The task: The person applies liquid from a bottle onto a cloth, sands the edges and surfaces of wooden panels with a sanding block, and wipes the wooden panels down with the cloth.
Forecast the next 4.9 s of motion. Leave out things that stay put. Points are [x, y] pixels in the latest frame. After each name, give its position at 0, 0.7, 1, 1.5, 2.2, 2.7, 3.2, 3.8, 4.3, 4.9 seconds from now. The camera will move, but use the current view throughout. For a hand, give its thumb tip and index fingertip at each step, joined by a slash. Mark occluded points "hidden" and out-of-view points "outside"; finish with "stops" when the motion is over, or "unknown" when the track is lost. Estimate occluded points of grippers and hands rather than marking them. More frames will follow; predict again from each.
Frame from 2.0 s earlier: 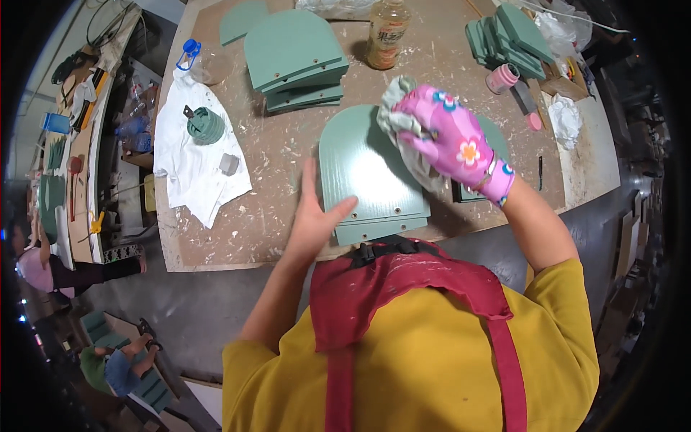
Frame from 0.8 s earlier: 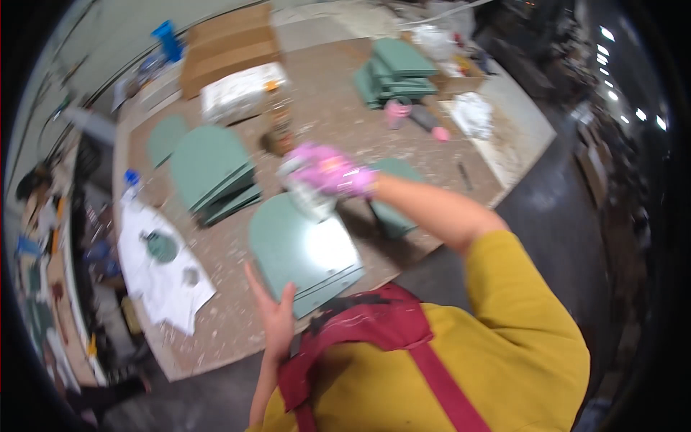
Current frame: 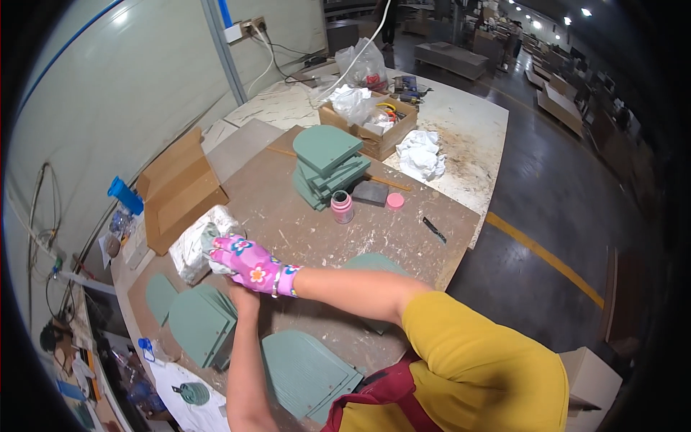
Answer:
green-stained cloth: [216, 242] [327, 265] [333, 267] [302, 242] [303, 271] [254, 380] [263, 371] [267, 372] [272, 327] [273, 367]
plastic bottle with orange cap: [258, 281] [276, 284] [269, 292] [257, 258] [240, 281] stops
green arched wooden panel: [304, 373] [304, 373] [304, 373] [304, 373] [294, 365] [296, 364] stops
left hand: [255, 270]/[232, 257] [276, 294]/[271, 261] [275, 294]/[275, 263] [265, 269]/[243, 242] [352, 371]/[346, 353] [347, 363]/[343, 346] [306, 391]/[268, 385] [311, 388]/[282, 377] stops
right hand: [229, 269]/[213, 253] [329, 252]/[311, 249] [343, 250]/[324, 251] [317, 244]/[303, 238] [297, 259]/[287, 258] [284, 385]/[269, 387] [284, 376]/[275, 374] [293, 383]/[279, 382] [263, 334]/[264, 331] [269, 368]/[260, 363]

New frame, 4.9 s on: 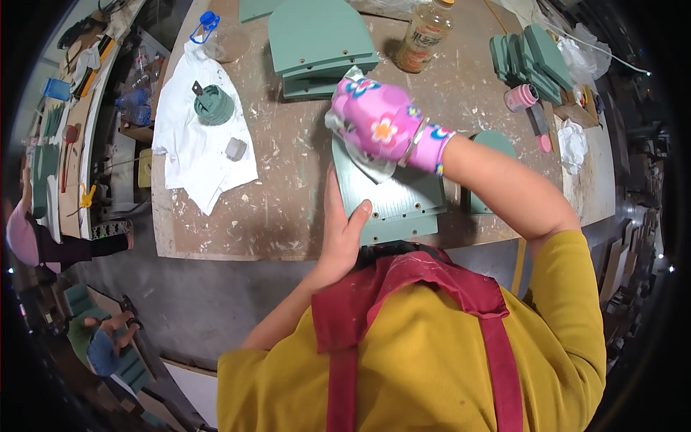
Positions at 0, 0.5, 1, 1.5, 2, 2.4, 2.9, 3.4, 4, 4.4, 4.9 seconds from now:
green-stained cloth: [356, 146] [334, 140] [478, 123] [410, 108] [471, 182] [434, 190] [487, 168] [415, 139] [419, 159] [407, 139] [420, 136]
left hand: [367, 204]/[338, 170] [366, 204]/[336, 170] [362, 146]/[354, 100] [385, 121]/[385, 85] [380, 119]/[384, 86] [382, 118]/[386, 93] [373, 115]/[369, 91] [377, 123]/[373, 106] [376, 123]/[375, 106] [378, 121]/[377, 104] [373, 120]/[371, 102]
right hand: [351, 142]/[346, 130] [350, 160]/[335, 141] [469, 104]/[462, 85] [410, 136]/[406, 112] [472, 197]/[463, 172] [439, 206]/[428, 182] [488, 170]/[480, 145] [412, 139]/[411, 127] [422, 144]/[423, 130] [404, 131]/[405, 120] [413, 120]/[416, 113]

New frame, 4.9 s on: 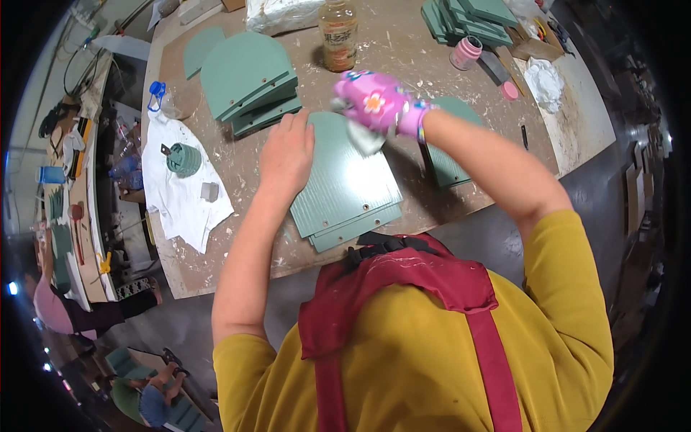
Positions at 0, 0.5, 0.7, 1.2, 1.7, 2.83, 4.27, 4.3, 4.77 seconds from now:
green-stained cloth: [362, 130] [332, 136] [369, 154] [414, 199] [397, 114] [335, 59] [441, 96] [435, 103] [321, 150]
green arched wooden panel: [341, 175] [336, 183] [337, 178] [322, 175] [299, 162] [294, 140] [244, 72] stops
green arched wooden panel: hidden hidden hidden hidden [352, 188] [352, 188] [331, 178] stops
left hand: [309, 132]/[305, 115] [308, 134]/[304, 118] [308, 131]/[296, 113] [282, 170]/[279, 177] [261, 155]/[263, 146] [258, 154]/[240, 117] [300, 124]/[292, 110] [303, 124]/[297, 113] [309, 121]/[302, 129]
right hand: [348, 117]/[350, 109] [326, 123]/[322, 112] [378, 169]/[368, 156] [398, 184]/[383, 164] [389, 124]/[378, 98] [327, 39]/[317, 27] [428, 87]/[413, 71] [418, 97]/[403, 81] [342, 172]/[321, 153]

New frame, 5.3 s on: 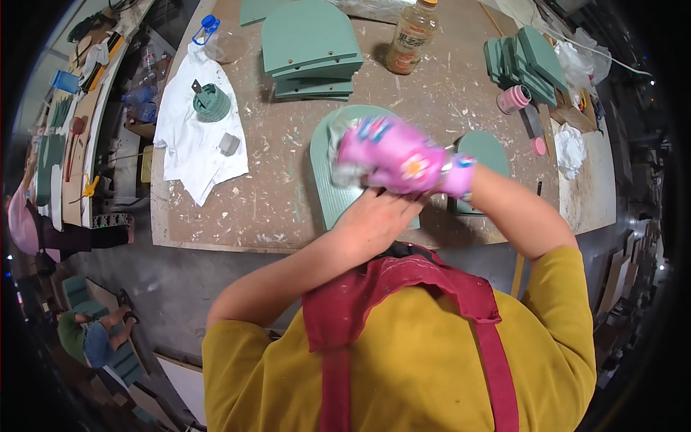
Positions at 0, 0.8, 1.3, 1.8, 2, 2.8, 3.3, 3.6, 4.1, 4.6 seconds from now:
green-stained cloth: [343, 153] [318, 121] [401, 100] [418, 125] [403, 109] [460, 58] [476, 66] stops
crumpled white cloth: [570, 150] [570, 150] [570, 150] [570, 150] [570, 150] [570, 150] [574, 156] [587, 184] [525, 117] [502, 54]
left hand: [407, 227]/[422, 195] [402, 218]/[422, 199] [396, 211]/[424, 194] [395, 96]/[397, 89] [387, 53]/[395, 56] [461, 60]/[466, 40] [493, 93]/[492, 77] [587, 172]/[576, 130] [514, 57]/[506, 65] [418, 43]/[383, 22]
right hand: [362, 157]/[352, 144] [328, 141]/[316, 131] [396, 86]/[394, 84] [445, 106]/[424, 93] [473, 111]/[460, 100] [578, 174]/[582, 178] [581, 173]/[586, 163] [610, 190]/[610, 171] [526, 120]/[510, 104] [523, 53]/[524, 37]

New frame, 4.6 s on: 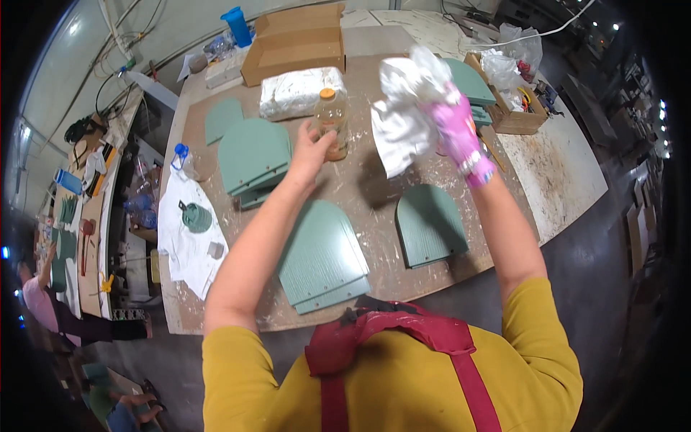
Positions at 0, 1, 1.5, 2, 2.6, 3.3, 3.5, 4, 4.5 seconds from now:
crumpled white cloth: [408, 108] [389, 142] [398, 183] [384, 195] [390, 194] [376, 199] [393, 192] [395, 145] [406, 170]
plastic bottle with orange cap: [330, 126] [378, 167] [338, 169] [337, 185] [319, 180] [324, 168] [333, 170] [361, 125] [335, 129]
left hand: [334, 133]/[309, 121] [381, 175]/[385, 147] [340, 168]/[354, 155] [339, 189]/[356, 170] [316, 182]/[336, 166] [312, 170]/[334, 156] [328, 173]/[344, 159] [350, 137]/[355, 111] [337, 139]/[313, 116]
right hand: [420, 100]/[419, 83] [391, 158]/[407, 129] [421, 175]/[400, 168] [407, 178]/[381, 172] [416, 180]/[386, 176] [405, 184]/[380, 177] [422, 180]/[397, 170] [421, 131]/[398, 125] [433, 158]/[409, 153]

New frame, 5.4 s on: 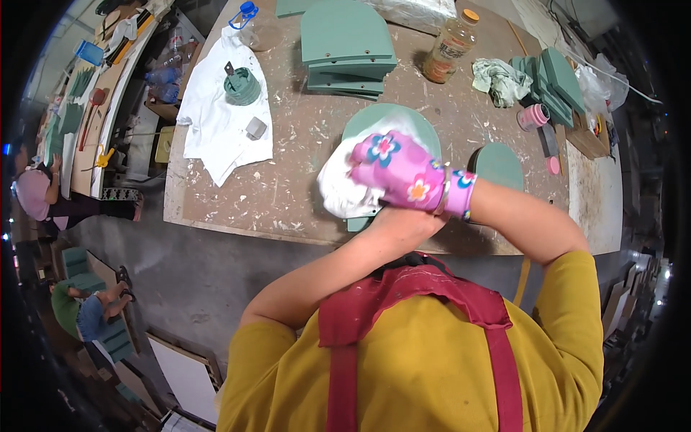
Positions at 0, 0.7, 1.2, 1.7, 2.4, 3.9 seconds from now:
crumpled white cloth: [348, 178] [338, 192] [383, 64] [340, 100] [454, 144] [434, 177]
left hand: [436, 221]/[446, 205] [426, 227]/[442, 207] [432, 220]/[447, 199] [418, 215]/[437, 191] [370, 143]/[349, 116] [359, 139]/[344, 116]
right hand: [372, 185]/[358, 171] [358, 196]/[345, 187] [387, 74]/[382, 65] [354, 102]/[352, 87] [462, 160]/[459, 145] [447, 192]/[446, 175]

